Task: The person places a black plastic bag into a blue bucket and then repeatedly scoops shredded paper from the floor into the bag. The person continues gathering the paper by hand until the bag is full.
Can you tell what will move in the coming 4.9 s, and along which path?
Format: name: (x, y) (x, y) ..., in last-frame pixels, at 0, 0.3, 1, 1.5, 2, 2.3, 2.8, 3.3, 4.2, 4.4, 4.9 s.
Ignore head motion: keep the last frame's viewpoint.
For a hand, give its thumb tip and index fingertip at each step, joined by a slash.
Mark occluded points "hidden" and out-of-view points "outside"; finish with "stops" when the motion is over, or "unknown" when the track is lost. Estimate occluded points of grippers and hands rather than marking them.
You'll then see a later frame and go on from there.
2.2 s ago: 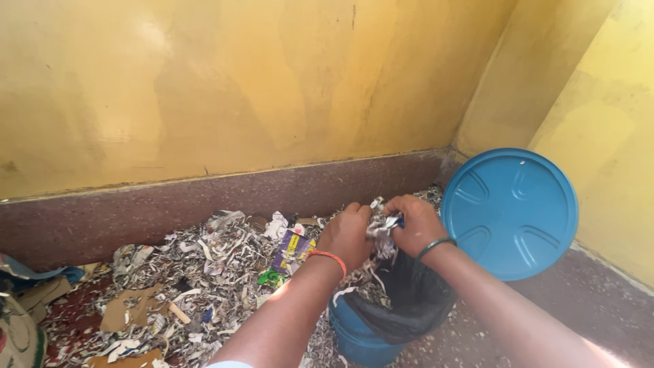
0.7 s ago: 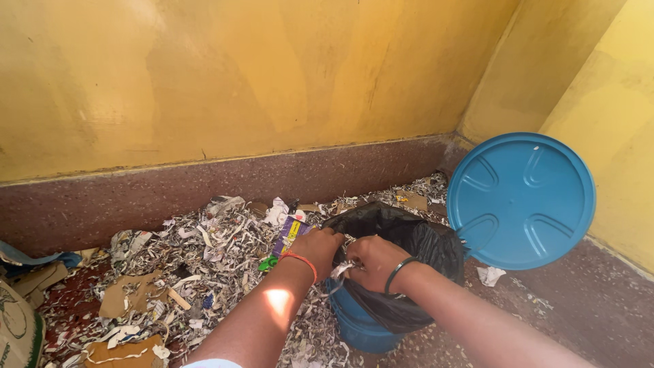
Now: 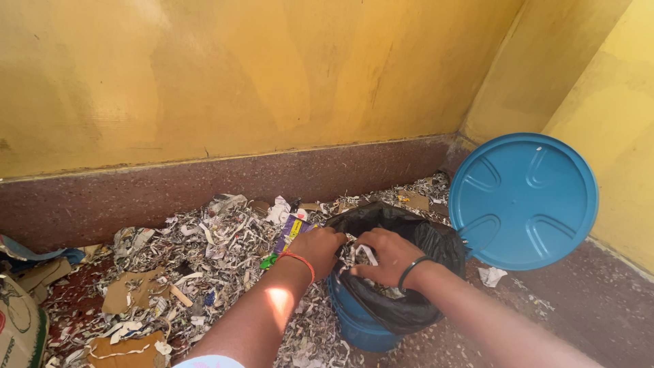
handful of shredded paper: (360, 258) (346, 251) (376, 262) stops
left hand: (331, 260)/(343, 242) (332, 259)/(340, 242) (326, 259)/(338, 246) (312, 255)/(326, 237) (269, 270)/(282, 253) (257, 279)/(269, 263) (250, 302)/(260, 283) (239, 335)/(260, 272) (240, 327)/(267, 282) (239, 327)/(265, 286) (245, 315)/(261, 292)
right hand: (357, 273)/(361, 246) (343, 269)/(354, 264) (395, 252)/(399, 246) (347, 244)/(346, 232) (306, 262)/(303, 249) (298, 278)/(294, 264) (293, 303)/(286, 275) (291, 323)/(275, 272) (298, 313)/(281, 282) (294, 307)/(282, 286) (297, 303)/(287, 291)

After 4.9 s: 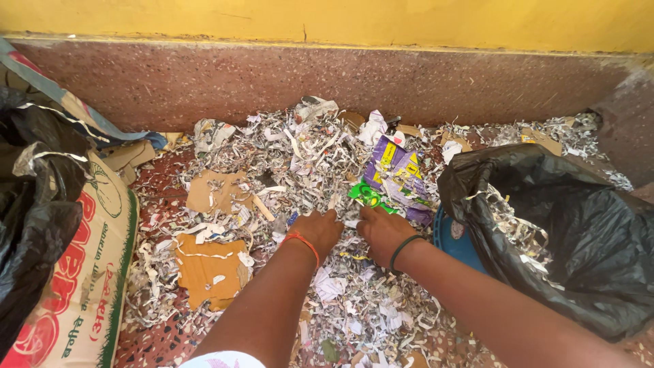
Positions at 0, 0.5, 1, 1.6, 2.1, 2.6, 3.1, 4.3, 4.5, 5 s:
handful of shredded paper: hidden (349, 235) (351, 236) (358, 228) (407, 179) (598, 146) (618, 171) (484, 226) (491, 230) (523, 235)
left hand: (315, 251)/(333, 229) (315, 252)/(323, 242) (315, 251)/(322, 241) (316, 240)/(327, 230) (353, 191)/(370, 184) (545, 160)/(547, 135) (577, 192)/(567, 158) (478, 251)/(464, 182) (479, 252)/(466, 180) (467, 250)/(451, 188)
right hand: (375, 253)/(365, 237) (375, 255)/(368, 239) (379, 258)/(368, 239) (388, 237)/(373, 227) (429, 187)/(418, 162) (591, 140)/(605, 117) (628, 167)/(634, 149) (516, 262)/(489, 231) (528, 271)/(511, 243) (509, 196)/(504, 178)

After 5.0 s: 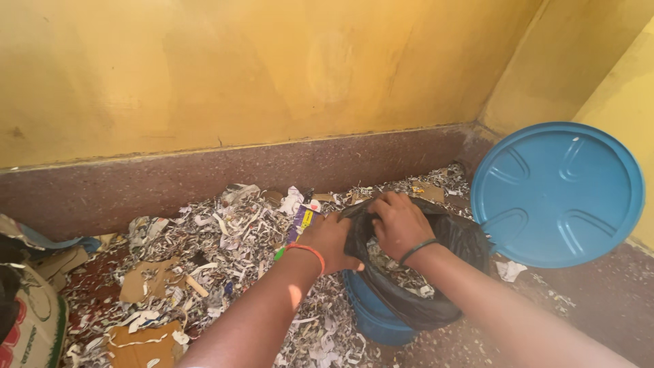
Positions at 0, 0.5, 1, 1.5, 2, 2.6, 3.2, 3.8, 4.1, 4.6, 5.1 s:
handful of shredded paper: hidden hidden hidden hidden hidden (277, 292) (273, 293) (280, 266) (308, 222) (405, 198) (395, 258)
left hand: (360, 271)/(344, 227) (280, 308)/(299, 258) outside/(265, 315) outside/(278, 331) outside/(274, 323) (249, 322)/(266, 299) (252, 333)/(266, 309) (248, 285)/(269, 267) (279, 243)/(297, 224) (370, 226)/(395, 199) (378, 247)/(391, 227)
right hand: (378, 224)/(372, 212) (309, 275)/(295, 252) (302, 333)/(279, 298) (305, 360)/(278, 308) (304, 346)/(278, 308) (297, 293)/(285, 274) (300, 297)/(283, 296) (297, 258)/(286, 256) (326, 221)/(315, 214) (421, 199)/(414, 188) (420, 236)/(417, 228)

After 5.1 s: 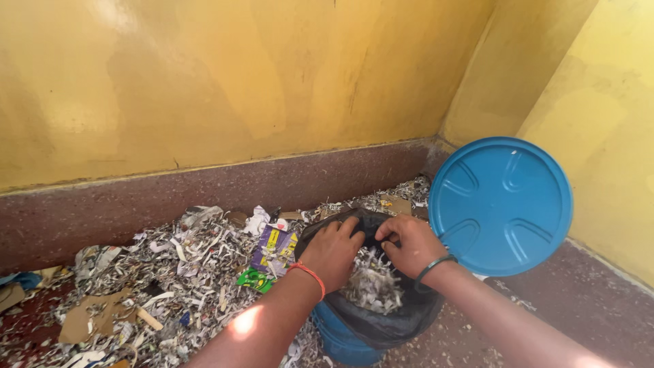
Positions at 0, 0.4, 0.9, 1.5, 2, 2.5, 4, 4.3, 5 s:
handful of shredded paper: hidden hidden hidden hidden hidden hidden (257, 320) (253, 317) (283, 231)
left hand: (346, 260)/(359, 238) (332, 280)/(346, 243) (265, 344)/(287, 306) outside outside/(250, 351) (227, 360)/(247, 336) (223, 328)/(244, 305) (221, 320)/(232, 312) (263, 230)/(263, 211)
right hand: (386, 246)/(383, 239) (357, 246)/(354, 238) (298, 313)/(289, 306) outside outside/(281, 347) outside (272, 338)/(257, 309) (274, 335)/(254, 323) (300, 245)/(282, 219)

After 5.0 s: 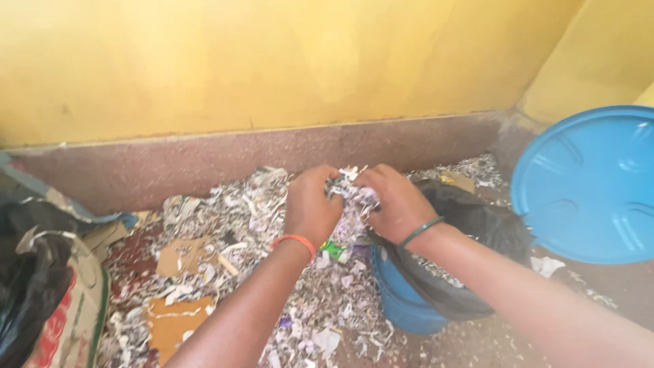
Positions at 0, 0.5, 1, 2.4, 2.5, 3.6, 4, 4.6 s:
handful of shredded paper: (350, 198) (428, 212) (446, 254) stops
large bundle of shredded paper: (261, 212) (261, 212) (261, 212) (284, 215) (282, 209) (289, 222) (273, 230) (278, 249)
purple and yellow wrapper: (339, 209) (339, 209) (339, 209) (339, 209) (339, 209) (312, 191) (296, 180) (344, 202)
green wrapper: (331, 249) (331, 249) (331, 249) (331, 249) (331, 249) (345, 261) (340, 268) (332, 320)
left hand: (336, 195)/(338, 176) (414, 206)/(417, 186) (401, 208)/(400, 196) (262, 219)/(251, 194) (257, 215)/(240, 192) (274, 197)/(271, 198) (249, 202)/(254, 203) (238, 210)/(234, 210)
right hand: (374, 212)/(359, 184) (445, 207)/(446, 185) (421, 205)/(422, 194) (307, 235)/(312, 217) (308, 233)/(317, 211) (320, 209)/(322, 203) (307, 201)/(306, 191) (340, 198)/(340, 192)

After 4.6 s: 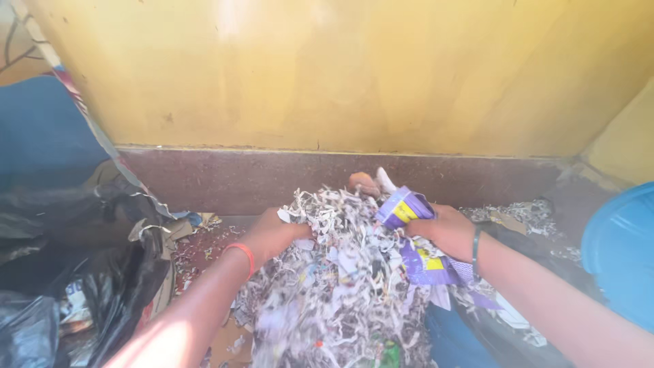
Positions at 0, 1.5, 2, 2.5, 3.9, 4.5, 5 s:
large bundle of shredded paper: (337, 271) (348, 266) (390, 270) (378, 291) (388, 306) (365, 313) (387, 306)
purple and yellow wrapper: (417, 237) outside outside hidden hidden hidden hidden
left hand: (309, 230)/(302, 227) (342, 205)/(334, 209) (302, 273)/(294, 256) (357, 283)/(356, 267) (287, 305)/(276, 286) (304, 306)/(316, 283) (410, 266)/(387, 251)
right hand: (409, 231)/(406, 224) (375, 298)/(380, 278) (432, 239)/(427, 235) (414, 266)/(395, 235) (434, 262)/(452, 262) (393, 262)/(399, 268) (439, 257)/(436, 260)

